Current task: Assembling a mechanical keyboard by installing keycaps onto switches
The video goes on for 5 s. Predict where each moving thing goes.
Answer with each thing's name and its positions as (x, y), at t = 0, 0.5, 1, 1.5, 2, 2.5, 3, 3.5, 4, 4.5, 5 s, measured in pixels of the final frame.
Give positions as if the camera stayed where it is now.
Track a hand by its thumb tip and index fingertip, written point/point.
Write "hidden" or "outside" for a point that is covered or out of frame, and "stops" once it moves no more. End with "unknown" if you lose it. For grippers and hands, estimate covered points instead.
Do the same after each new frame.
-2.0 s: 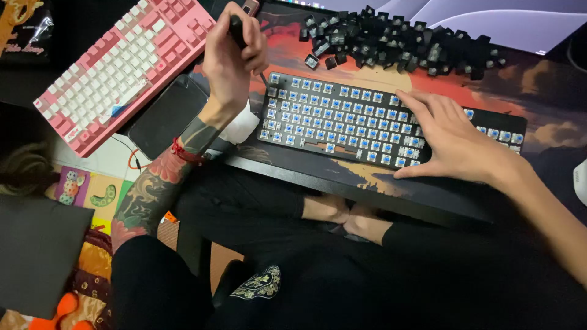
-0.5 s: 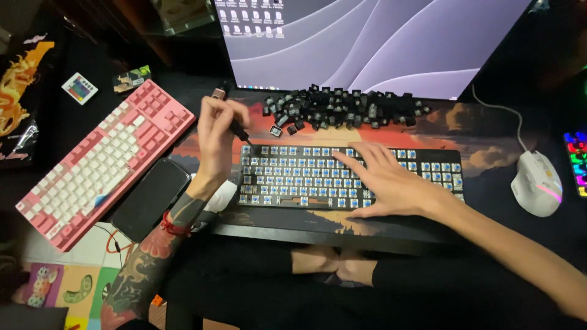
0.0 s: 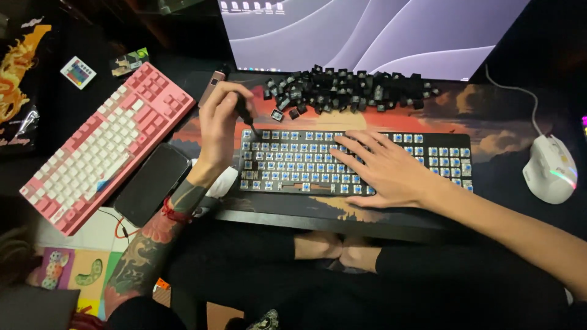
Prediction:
left hand: (233, 93)/(251, 96) (235, 92)/(227, 89) (227, 95)/(250, 100) (236, 94)/(253, 102) (237, 96)/(253, 103) (236, 96)/(253, 104) (234, 95)/(251, 102) (237, 96)/(254, 102) (238, 94)/(237, 95) (232, 94)/(233, 94) (245, 102)/(251, 97)
right hand: (347, 200)/(332, 150) (336, 182)/(336, 149) (342, 169)/(340, 151) (338, 170)/(337, 148) (338, 166)/(338, 146) (348, 152)/(347, 148) (345, 155)/(342, 145) (343, 160)/(340, 149) stops

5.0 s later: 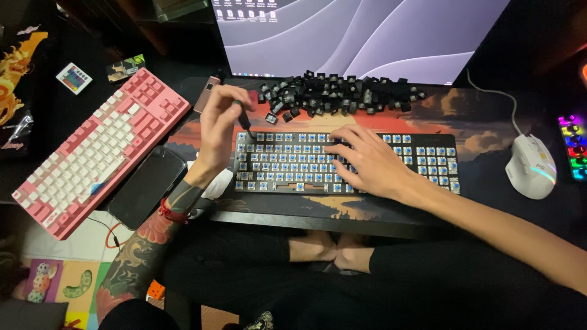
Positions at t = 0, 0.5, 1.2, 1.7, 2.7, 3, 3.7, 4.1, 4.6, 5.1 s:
black-handled screwdriver: (244, 119) (246, 119) (241, 119) (238, 121) (237, 118) (239, 119) (242, 116) (239, 119) (242, 120) (233, 114)
left hand: (238, 103)/(245, 99) (240, 103)/(249, 99) (237, 100)/(230, 98) (235, 100)/(230, 99) (227, 94)/(223, 95) (229, 93)/(235, 101) (262, 118)/(256, 106) (265, 128)/(258, 113) (261, 130)/(261, 118) (256, 127)/(258, 119)

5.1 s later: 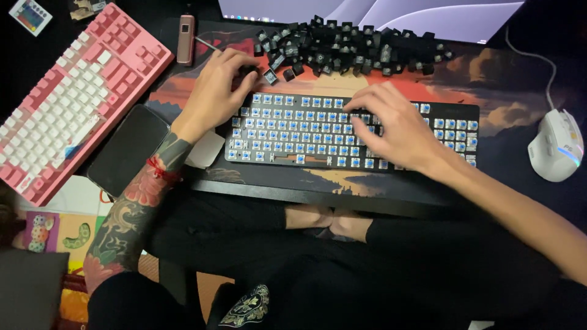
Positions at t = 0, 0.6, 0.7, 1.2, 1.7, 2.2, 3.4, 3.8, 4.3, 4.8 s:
black keyboard with blue switches: (352, 134) (352, 134) (352, 134) (365, 132) (368, 129) (379, 122) (370, 124) stops
wide black keycap: hidden hidden hidden (422, 51) (407, 62) (398, 130) (385, 133) stops
left hand: (253, 76)/(255, 66) (273, 103)/(251, 64) (276, 141)/(260, 78) (264, 170)/(276, 78) (275, 159)/(282, 72) (280, 154)/(286, 67) (278, 161)/(279, 75) (275, 158)/(284, 75) stops
right hand: (357, 120)/(350, 109) (422, 53)/(425, 33) (422, 54)/(424, 31) (414, 56)/(419, 42) (416, 70)/(420, 58) (412, 135)/(413, 120) (393, 137)/(398, 126) (393, 134)/(398, 128) (396, 77)/(400, 43) (411, 48)/(393, 27)

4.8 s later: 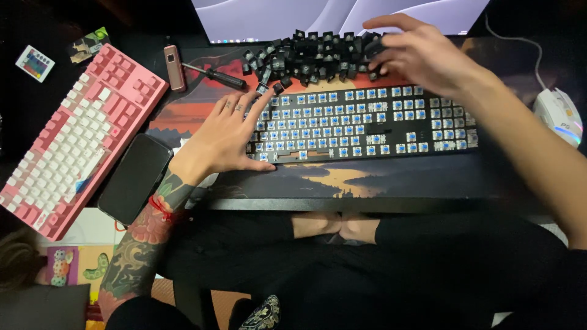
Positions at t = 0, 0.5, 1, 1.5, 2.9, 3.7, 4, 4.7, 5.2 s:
wide black keycap: (376, 50) (372, 64) (374, 76) (368, 95) (381, 89) (378, 103) (377, 103) (377, 105) (376, 108)
right hand: (385, 44)/(365, 26) (393, 59)/(373, 56) (384, 71)/(365, 52) (365, 108)/(354, 88) (387, 95)/(364, 62) (387, 111)/(380, 95) (387, 108)/(380, 94) (386, 106)/(384, 97) (384, 66)/(381, 42)

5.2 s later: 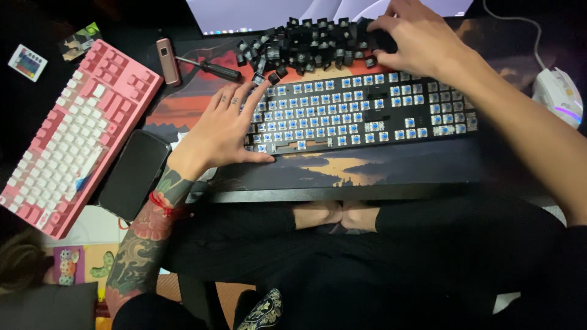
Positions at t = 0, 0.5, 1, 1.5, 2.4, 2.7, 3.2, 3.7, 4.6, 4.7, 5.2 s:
wide black keycap: (384, 40) (384, 33) (383, 49) (448, 91) (481, 130) (471, 136) (466, 133) (439, 133) (429, 149) stops
white tissue: (205, 172) (205, 172) (205, 172) (205, 172) (205, 172) (205, 172) (205, 172) (205, 172) (228, 184) (243, 183) (279, 190)
left hand: (272, 158)/(263, 80) (271, 160)/(262, 81) (271, 160)/(261, 80) (268, 158)/(264, 81) (274, 161)/(274, 84) (273, 161)/(274, 84) (277, 162)/(277, 83) (267, 170)/(257, 91) (257, 149)/(247, 148) (272, 149)/(260, 146) (282, 190)/(278, 171)
right hand: (381, 51)/(377, 26) (393, 49)/(384, 17) (395, 43)/(382, 33) (456, 98)/(454, 82) (474, 145)/(481, 128) (465, 150)/(462, 132) (462, 147)/(452, 131) (450, 140)/(447, 129) (314, 165)/(289, 105) (305, 167)/(285, 111) (303, 175)/(289, 129)

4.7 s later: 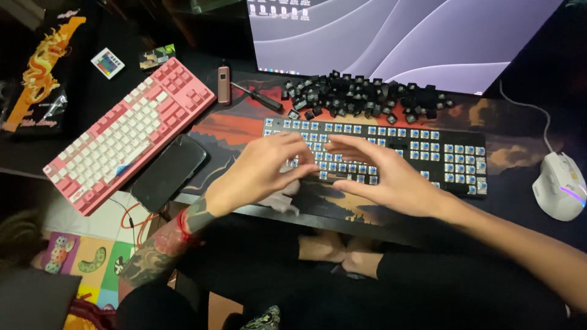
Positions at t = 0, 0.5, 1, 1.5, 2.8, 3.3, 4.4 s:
white tissue: (284, 190) (305, 207) (340, 175) (342, 179) (339, 148) (346, 174) (363, 168)
left hand: (315, 167)/(304, 163) (307, 209)/(308, 191) (346, 166)/(350, 132) (337, 167)/(341, 161) (313, 131)/(312, 122) (323, 153)/(334, 124) (334, 190)/(338, 177)
right hand: (339, 190)/(332, 139) (335, 197)/(328, 155) (353, 169)/(348, 181) (362, 164)/(359, 180) (365, 162)/(362, 130) (365, 161)/(360, 149) (386, 150)/(391, 116)

